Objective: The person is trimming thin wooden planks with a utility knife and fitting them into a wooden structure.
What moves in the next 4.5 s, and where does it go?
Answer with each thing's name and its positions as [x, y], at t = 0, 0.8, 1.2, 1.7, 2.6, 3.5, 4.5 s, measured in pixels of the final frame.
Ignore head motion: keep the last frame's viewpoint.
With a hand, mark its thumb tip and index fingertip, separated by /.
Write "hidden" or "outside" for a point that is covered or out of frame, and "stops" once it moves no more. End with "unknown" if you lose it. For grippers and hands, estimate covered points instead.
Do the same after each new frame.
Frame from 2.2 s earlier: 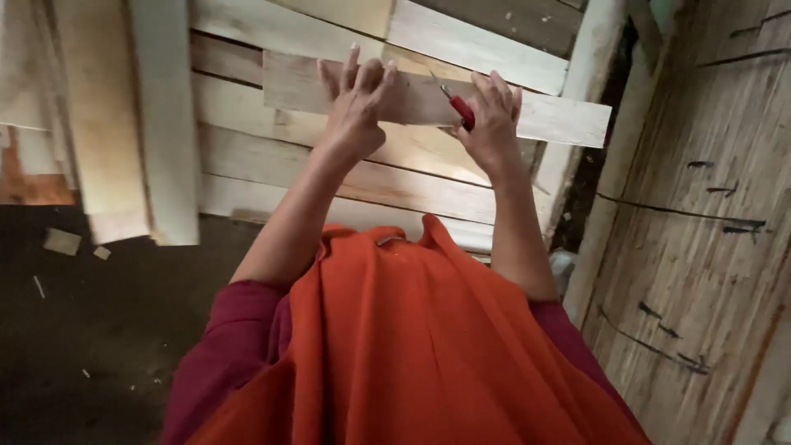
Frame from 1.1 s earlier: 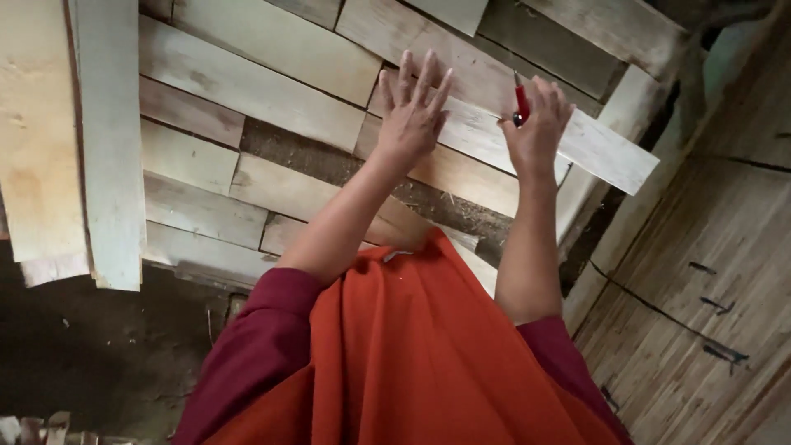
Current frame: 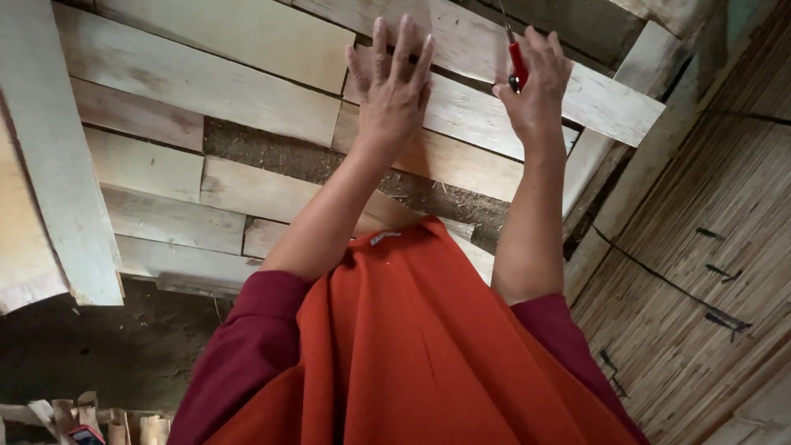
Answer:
red utility knife: [515, 62] [601, 124] [604, 153] [600, 145] [602, 139] [600, 127] [600, 138]
long pale pinkish plank: [476, 47] [483, 59] [467, 55] [465, 54] [475, 56] [474, 53] [461, 53]
left hand: [434, 78]/[431, 33] [474, 85]/[471, 44] [555, 121]/[567, 76] [579, 121]/[601, 80] [570, 120]/[603, 73] [588, 123]/[608, 74] [574, 114]/[596, 73]
right hand: [494, 87]/[524, 34] [566, 123]/[579, 126] [601, 150]/[605, 141] [588, 140]/[599, 147] [599, 139]/[602, 141] [593, 131]/[606, 126] [601, 152]/[596, 143]

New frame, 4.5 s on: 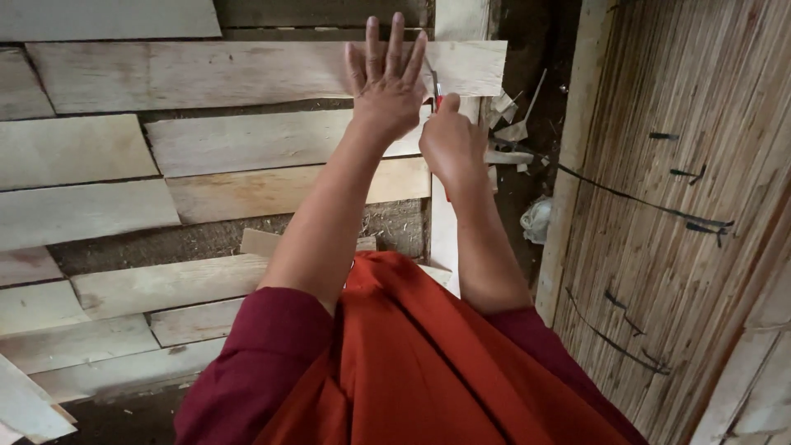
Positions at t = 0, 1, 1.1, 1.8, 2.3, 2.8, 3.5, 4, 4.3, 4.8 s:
red utility knife: [439, 104] [446, 89] [442, 81] [443, 79] [441, 75] [441, 99] [474, 119] [519, 79] [441, 81] [446, 78]
long pale pinkish plank: [269, 73] [271, 72] [270, 72] [267, 69] [266, 70] [276, 74] [278, 73] [280, 70] [249, 69] [246, 70]
right hand: [441, 120]/[442, 109] [443, 95]/[451, 89] [436, 84]/[447, 74] [439, 84]/[449, 74] [429, 83]/[444, 73] [445, 111]/[441, 106] [459, 127]/[481, 107] [500, 79]/[505, 77] [412, 84]/[431, 76] [437, 76]/[450, 86]

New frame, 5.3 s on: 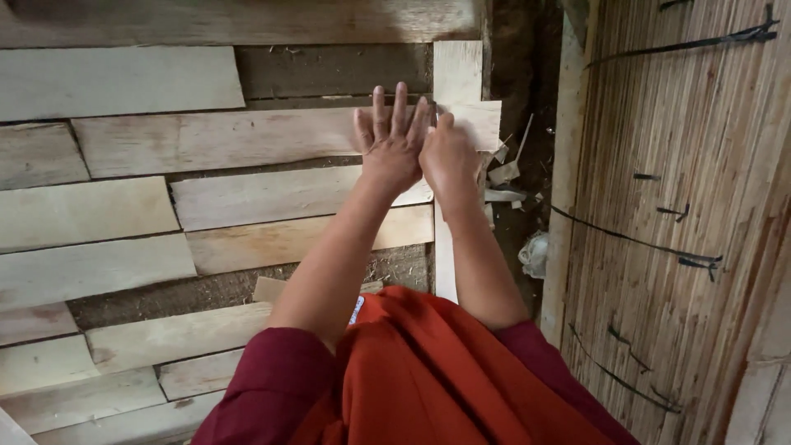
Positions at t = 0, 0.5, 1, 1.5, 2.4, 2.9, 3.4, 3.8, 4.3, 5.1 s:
red utility knife: [436, 126] [435, 154] [434, 164] [497, 161] [508, 255] [477, 300] [479, 300] [451, 291] [452, 287] [426, 293]
long pale pinkish plank: [262, 138] [260, 140] [255, 138] [256, 142] [268, 165] hidden hidden hidden hidden hidden
short rectangular wood offcut: hidden hidden [470, 139] [470, 138] [466, 236] [440, 295] [442, 293] [412, 295] [411, 296] [407, 306]
narrow tan wood strip: [267, 289] [267, 289] [267, 289] [267, 289] [267, 289] [350, 291] [344, 303] [338, 315] stops
left hand: [434, 137]/[426, 102] [425, 139]/[425, 100] [419, 150]/[422, 96] [414, 145]/[422, 95] [384, 231]/[399, 216] [378, 324]/[398, 295] [384, 325]/[398, 323] [380, 346]/[388, 341] [380, 346]/[389, 338] [379, 337]/[388, 332]
right hand: [431, 129]/[440, 131] [435, 160]/[441, 149] [438, 177]/[437, 173] [473, 154]/[507, 150] [487, 248]/[493, 241] [463, 302]/[469, 291] [462, 301]/[470, 289] [436, 296]/[440, 288] [441, 294]/[439, 287] [422, 312]/[415, 282]

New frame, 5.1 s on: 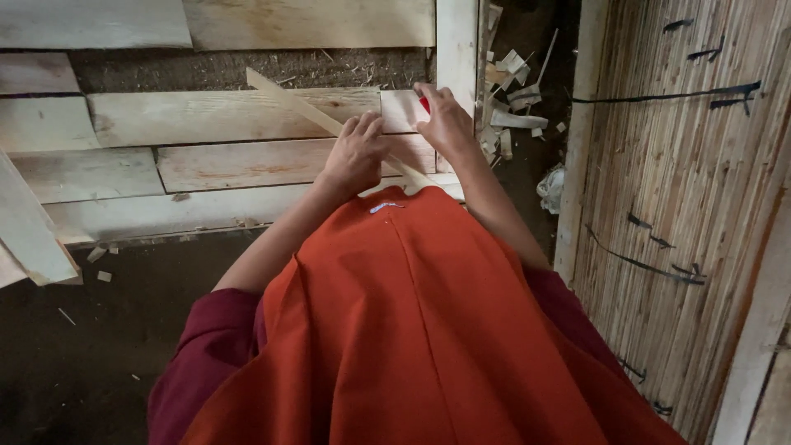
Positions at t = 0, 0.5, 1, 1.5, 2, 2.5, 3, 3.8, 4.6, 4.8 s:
red utility knife: [425, 105] [447, 98] [453, 109] [487, 103] [440, 123] [439, 124] [428, 124] [428, 116] [452, 95] [451, 93]
narrow tan wood strip: [334, 126] [329, 123] [399, 66] [474, 40] [467, 37] stops
left hand: [376, 157]/[386, 152] [374, 159]/[382, 152] [378, 101]/[416, 52] [392, 137]/[394, 96] [392, 133]/[394, 102] [392, 133]/[393, 97] [376, 134]/[373, 88] [369, 145]/[398, 98] [382, 130]/[397, 100] [385, 131]/[398, 101]
right hand: [420, 129]/[414, 92] [439, 114]/[440, 85] [422, 114]/[430, 123] [474, 100]/[490, 94] [433, 132]/[442, 130] [434, 134]/[444, 125] [425, 129]/[427, 106] [414, 127]/[425, 90] [440, 98]/[453, 92] [435, 96]/[451, 93]

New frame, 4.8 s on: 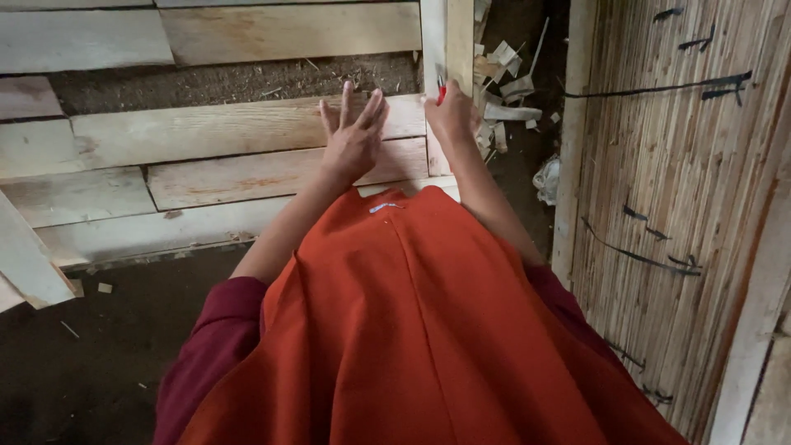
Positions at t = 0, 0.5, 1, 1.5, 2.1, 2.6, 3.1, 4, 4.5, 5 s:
red utility knife: [441, 94] [437, 104] [434, 110] [426, 120] [389, 113] [339, 111] [335, 113] [435, 94] [472, 99] [433, 74]
narrow tan wood strip: [460, 43] [460, 43] [460, 43] [460, 43] [460, 43] [460, 43] [460, 43] [460, 43] [466, 40] [349, 42]
left hand: [376, 136]/[387, 105] [376, 136]/[388, 105] [378, 136]/[386, 103] [375, 137]/[387, 101] [351, 154]/[361, 132] [257, 148]/[242, 101] [259, 139]/[243, 99] [361, 144]/[371, 111] [417, 159]/[438, 133] [382, 142]/[385, 129]
right hand: [425, 98]/[441, 94] [432, 126]/[437, 90] [435, 127]/[435, 111] [411, 145]/[430, 115] [382, 121]/[389, 113] [334, 136]/[335, 103] [331, 137]/[334, 103] [428, 102]/[436, 90] [462, 110]/[475, 94] [421, 77]/[416, 69]

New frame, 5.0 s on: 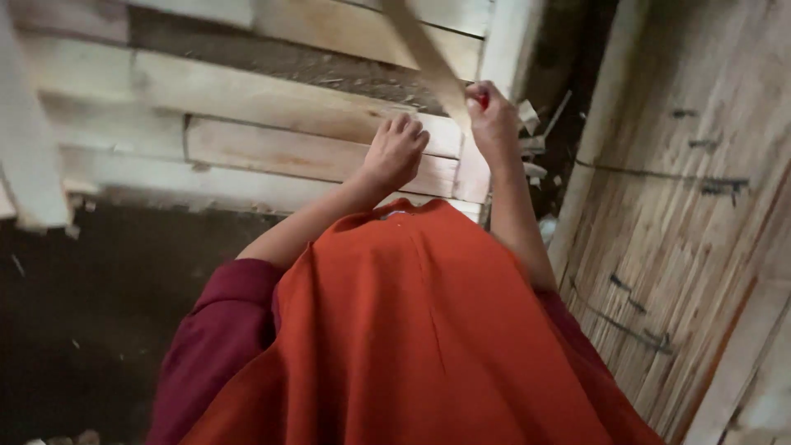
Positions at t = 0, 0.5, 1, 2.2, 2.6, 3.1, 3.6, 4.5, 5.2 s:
red utility knife: [482, 101] [371, 66] [422, 63] [297, 97] [66, 102] outside outside outside outside
narrow tan wood strip: [423, 49] [282, 66] [372, 15] [506, 55] stops
left hand: [415, 152]/[421, 140] [320, 111]/[301, 81] [326, 112]/[311, 77] [278, 124]/[262, 75] [21, 134]/outside outside outside outside outside
right hand: [471, 101]/[468, 92] [368, 74]/[363, 74] [412, 62]/[408, 57] [280, 98]/[285, 92] [54, 114]/[64, 114] outside outside outside outside

